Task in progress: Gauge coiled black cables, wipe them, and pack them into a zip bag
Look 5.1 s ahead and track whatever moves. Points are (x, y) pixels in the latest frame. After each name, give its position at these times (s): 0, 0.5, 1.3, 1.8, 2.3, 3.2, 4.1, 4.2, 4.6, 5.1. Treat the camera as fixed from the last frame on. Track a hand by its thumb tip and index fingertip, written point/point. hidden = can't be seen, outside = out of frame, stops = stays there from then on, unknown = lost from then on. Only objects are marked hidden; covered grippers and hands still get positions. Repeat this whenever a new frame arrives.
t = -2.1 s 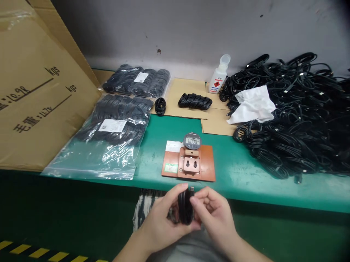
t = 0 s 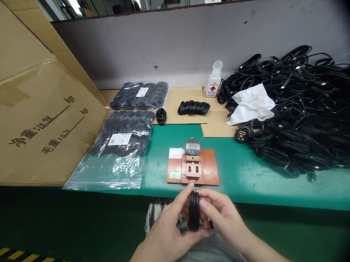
coiled black cable: (194, 211) (198, 214) (158, 113) stops
coiled black cable: (181, 108) (181, 108) (181, 108) (181, 108) (181, 108) (176, 105) (182, 205) (185, 209) (185, 207) (186, 215)
left hand: (203, 234)/(191, 185) (206, 244)/(198, 196) (159, 115)/(157, 113) (162, 118)/(159, 114) (161, 121)/(158, 116) (182, 107)/(179, 105) unknown
right hand: (199, 199)/(191, 199) (200, 216)/(190, 199) (221, 167)/(217, 167) (219, 167)/(215, 165) (220, 167)/(215, 165) (222, 163)/(214, 165) (193, 204)/(187, 197) (192, 204)/(186, 203) (192, 209)/(193, 217) (193, 210)/(193, 218)

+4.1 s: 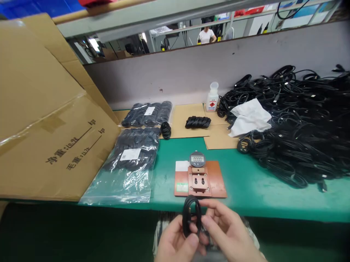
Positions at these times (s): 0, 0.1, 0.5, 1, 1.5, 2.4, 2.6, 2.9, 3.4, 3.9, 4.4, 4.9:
coiled black cable: (192, 216) (195, 221) (195, 219) (196, 228) (195, 228) (200, 223) (202, 225) (201, 221) (202, 224) (202, 228) (198, 216) (198, 213)
right hand: (202, 215)/(196, 209) (201, 215)/(195, 216) (201, 219)/(203, 230) (203, 221)/(203, 231) (199, 222)/(202, 227) (208, 212)/(203, 216) (202, 213)/(204, 219) (200, 209)/(200, 216) (198, 208)/(199, 215) (197, 207)/(202, 215) (208, 213)/(196, 208) (207, 206)/(196, 199)

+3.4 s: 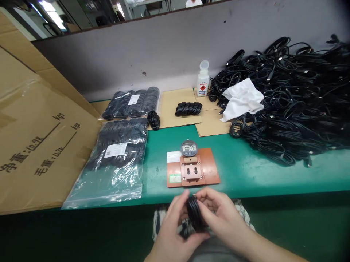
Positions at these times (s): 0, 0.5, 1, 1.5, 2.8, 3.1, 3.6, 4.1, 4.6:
coiled black cable: (195, 213) (195, 218) (191, 206) (191, 202) (191, 198) (190, 197) (190, 195) stops
left hand: (206, 232)/(186, 191) (203, 236)/(201, 195) (201, 231)/(192, 183) (202, 222)/(189, 181) (200, 217)/(189, 180) (199, 217)/(187, 179) (199, 215)/(187, 177) (199, 214)/(187, 175) (199, 212)/(187, 173)
right hand: (191, 199)/(192, 205) (190, 198)/(195, 205) (201, 203)/(189, 199) (200, 195)/(189, 189) (200, 192)/(191, 185) (202, 192)/(192, 185) (202, 190)/(192, 184) stops

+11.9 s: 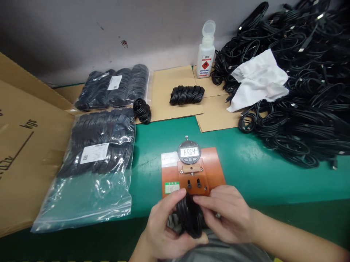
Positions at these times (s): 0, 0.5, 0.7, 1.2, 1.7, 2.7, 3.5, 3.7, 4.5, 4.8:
coiled black cable: (190, 215) (190, 215) (190, 214) (197, 253) (194, 252) (198, 251) (200, 244) (196, 241) (189, 247) (193, 250)
left hand: (204, 240)/(182, 190) (204, 239)/(182, 191) (203, 237)/(183, 191) outside/(188, 220) outside/(187, 215) outside/(195, 219) (202, 253)/(203, 221) (205, 252)/(189, 205) (200, 251)/(200, 234) outside/(202, 243)
right hand: (206, 207)/(193, 202) (206, 206)/(193, 201) (207, 207)/(193, 202) (215, 239)/(205, 236) (196, 261)/(198, 248) (207, 252)/(200, 252) (195, 249)/(202, 236) (207, 235)/(204, 236) (204, 248)/(191, 236) (206, 238)/(202, 233)

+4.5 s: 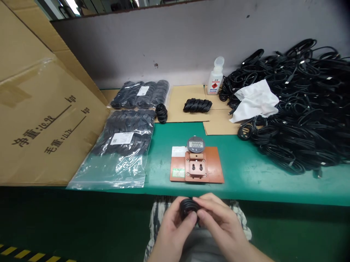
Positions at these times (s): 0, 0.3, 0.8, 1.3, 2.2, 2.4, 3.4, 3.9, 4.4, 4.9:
coiled black cable: (189, 210) (192, 212) (198, 207) (197, 214) (192, 203) (191, 198) (189, 191) (188, 186) stops
left hand: (198, 210)/(198, 205) (200, 225)/(199, 210) (205, 226)/(206, 207) (205, 233)/(193, 191) (204, 223)/(186, 184) (202, 213)/(185, 180) (199, 204)/(182, 174) (198, 199)/(181, 171) stops
right hand: (200, 212)/(191, 202) (203, 205)/(200, 206) (201, 203)/(200, 205) (196, 201)/(203, 209) (206, 200)/(195, 194) (203, 194)/(195, 187) (202, 188)/(194, 180) (202, 185)/(193, 178) stops

